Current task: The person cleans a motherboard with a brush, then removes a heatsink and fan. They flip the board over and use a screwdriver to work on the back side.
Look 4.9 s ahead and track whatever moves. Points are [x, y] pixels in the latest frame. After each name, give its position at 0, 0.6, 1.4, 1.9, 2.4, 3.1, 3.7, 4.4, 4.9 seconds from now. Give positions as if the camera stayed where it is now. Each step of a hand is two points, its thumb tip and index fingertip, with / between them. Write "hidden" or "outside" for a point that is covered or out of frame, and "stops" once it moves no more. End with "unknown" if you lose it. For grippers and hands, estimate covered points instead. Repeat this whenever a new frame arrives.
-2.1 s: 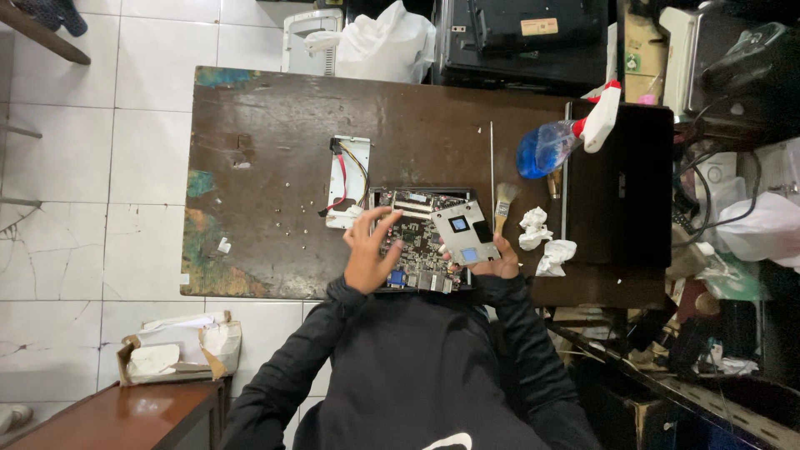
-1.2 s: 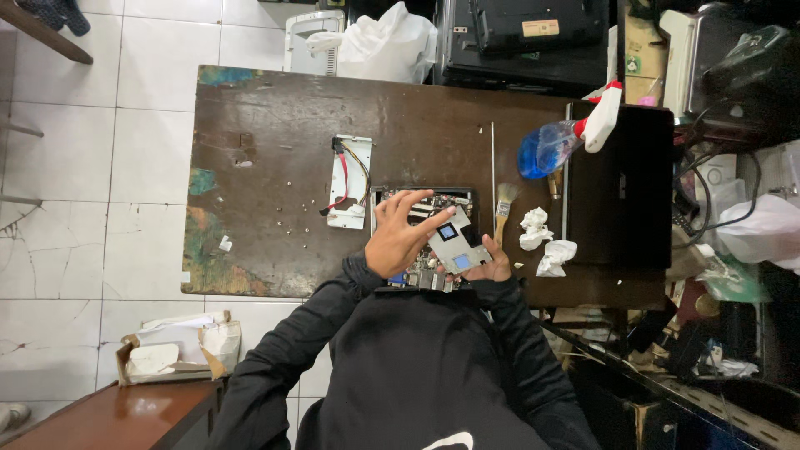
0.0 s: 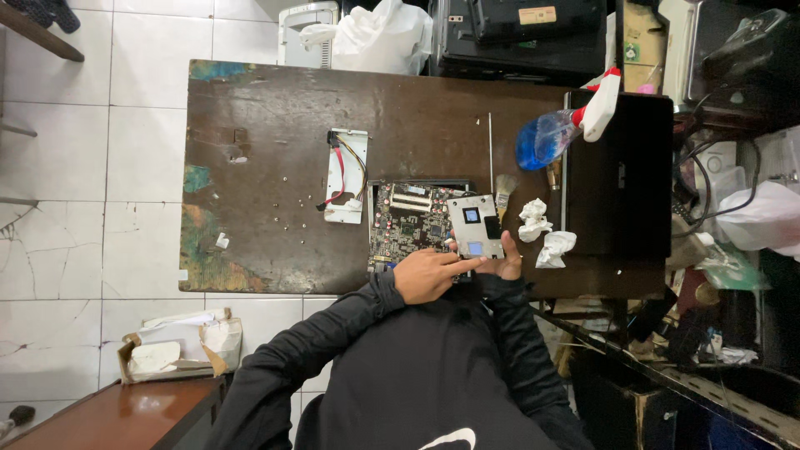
black heatsink and fan with silver base: [475, 228] [465, 222] [443, 221] [469, 218] [467, 219] [453, 216] [474, 198] [438, 217] [438, 233]
left hand: [451, 281]/[487, 262] [409, 269]/[426, 267] [375, 239]/[381, 225] [389, 258]/[407, 238] [394, 261]/[408, 241] [390, 261]/[403, 233] [382, 252]/[384, 223] [429, 250]/[424, 217] [425, 227]/[433, 218]
right hand: [512, 236]/[466, 231] [461, 246]/[465, 213] [436, 261]/[449, 214] [503, 223]/[472, 213] [501, 226]/[468, 216] [447, 246]/[461, 209] [468, 229]/[482, 191] [469, 245]/[463, 232] [433, 276]/[439, 217]

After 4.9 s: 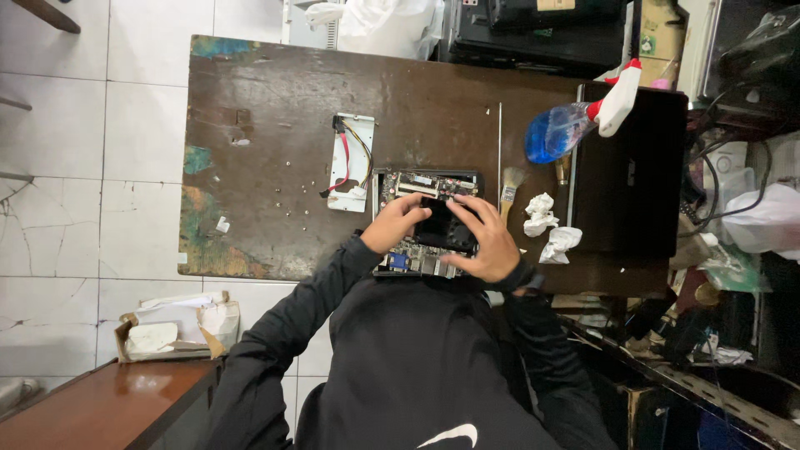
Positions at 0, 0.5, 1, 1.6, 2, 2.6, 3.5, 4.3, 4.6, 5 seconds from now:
black heatsink and fan with silver base: [445, 225] [438, 224] [428, 222] stops
left hand: [432, 218]/[440, 209] [390, 199]/[394, 187] [387, 221]/[384, 206] [388, 226]/[382, 206] [393, 230]/[377, 203] stops
right hand: [439, 268]/[447, 208] [437, 250]/[440, 214] [429, 247]/[431, 213] [425, 250]/[426, 215] [428, 248]/[429, 212] [427, 251]/[435, 208] [427, 248]/[428, 209] stops

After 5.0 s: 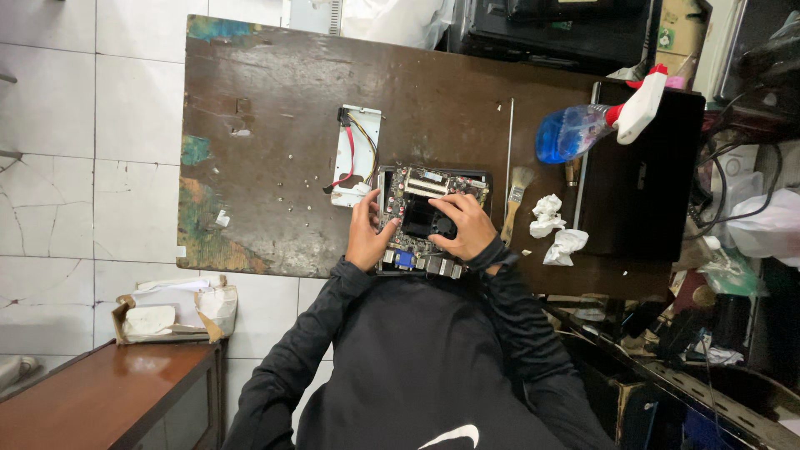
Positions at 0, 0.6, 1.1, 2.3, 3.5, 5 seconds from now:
black heatsink and fan with silver base: [429, 220] [479, 207] [455, 230] [463, 238] [431, 221] [436, 221]
left hand: [398, 227]/[379, 198] [404, 238]/[412, 215] [443, 264]/[436, 236] [426, 228]/[433, 217] [391, 234]/[384, 220] [422, 226]/[383, 200]
right hand: [431, 244]/[432, 209] [491, 235]/[497, 193] [497, 279]/[486, 214] [491, 226]/[457, 233] [429, 251]/[436, 211] [458, 239]/[490, 212]

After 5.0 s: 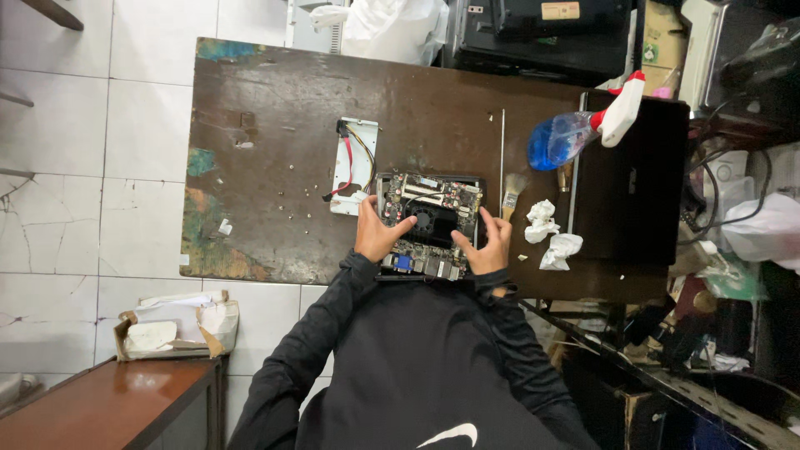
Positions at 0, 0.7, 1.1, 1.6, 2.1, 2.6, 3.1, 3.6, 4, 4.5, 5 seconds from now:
black heatsink and fan with silver base: [431, 225] [432, 226] [429, 226] [427, 226] [429, 225] [426, 227] [428, 230] [448, 232] [454, 242] hidden hidden
small dark motherboard: [429, 226] [427, 228] [426, 227] [424, 228] [426, 227] [428, 230] [428, 232] [452, 226] [459, 228] [454, 252] [451, 236]
left hand: [417, 229]/[380, 206] [417, 235]/[376, 208] [417, 231]/[376, 204] [411, 233]/[376, 229] [411, 241]/[366, 215] [408, 242]/[367, 226] [414, 246]/[360, 220] [428, 258]/[394, 205] [425, 264]/[400, 225] [393, 279]/[441, 247] [421, 262]/[437, 253]
right hand: [453, 242]/[484, 216] [457, 254]/[480, 232] [457, 267]/[478, 239] [467, 275]/[476, 258] [464, 256]/[492, 236] [444, 243]/[476, 237] [455, 255]/[472, 238] [468, 264]/[498, 214] [477, 267]/[513, 214] [509, 276]/[500, 284] [475, 289]/[468, 279]

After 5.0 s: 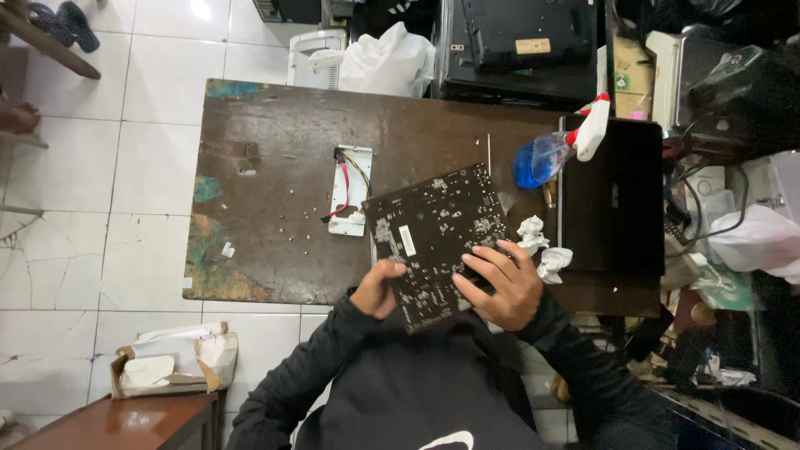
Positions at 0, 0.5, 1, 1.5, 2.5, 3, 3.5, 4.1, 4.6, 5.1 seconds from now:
small dark motherboard: [439, 246] [421, 251] [420, 250] [415, 255] [429, 239] [434, 238] [416, 247] stops
left hand: [411, 272]/[426, 263] [386, 267]/[404, 256] [381, 259]/[394, 260] [369, 256]/[380, 258] [376, 238]/[391, 240] [378, 234]/[396, 232] [391, 243]/[405, 246] stops
right hand: [461, 293]/[454, 284] [466, 257]/[473, 233] [455, 267]/[459, 247] [490, 247]/[471, 240] [305, 206]/[302, 208] [296, 212]/[293, 212] [419, 220]/[432, 204] [432, 237]/[443, 228] [441, 241]/[446, 233] [439, 250]/[442, 234]

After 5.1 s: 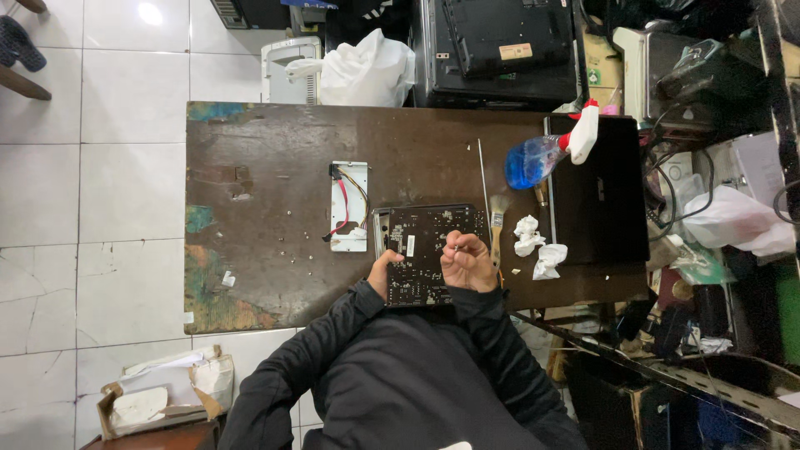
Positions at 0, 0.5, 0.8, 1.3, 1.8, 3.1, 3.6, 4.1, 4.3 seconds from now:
small dark motherboard: [430, 257] [429, 256] [424, 256] [418, 247] [417, 239] [405, 268] [408, 269] [419, 247] [426, 253]
tiny silver screw: [459, 247] [479, 248] [483, 244] [461, 247] [450, 249] [443, 249] [457, 261] [440, 251] [449, 252]
right hand: [456, 262]/[458, 247] [480, 260]/[477, 247] [492, 257]/[484, 243] [469, 256]/[459, 246] [457, 257]/[451, 247] [453, 230]/[421, 221] [531, 247]/[435, 223] [450, 261]/[430, 237] [452, 265]/[444, 241]

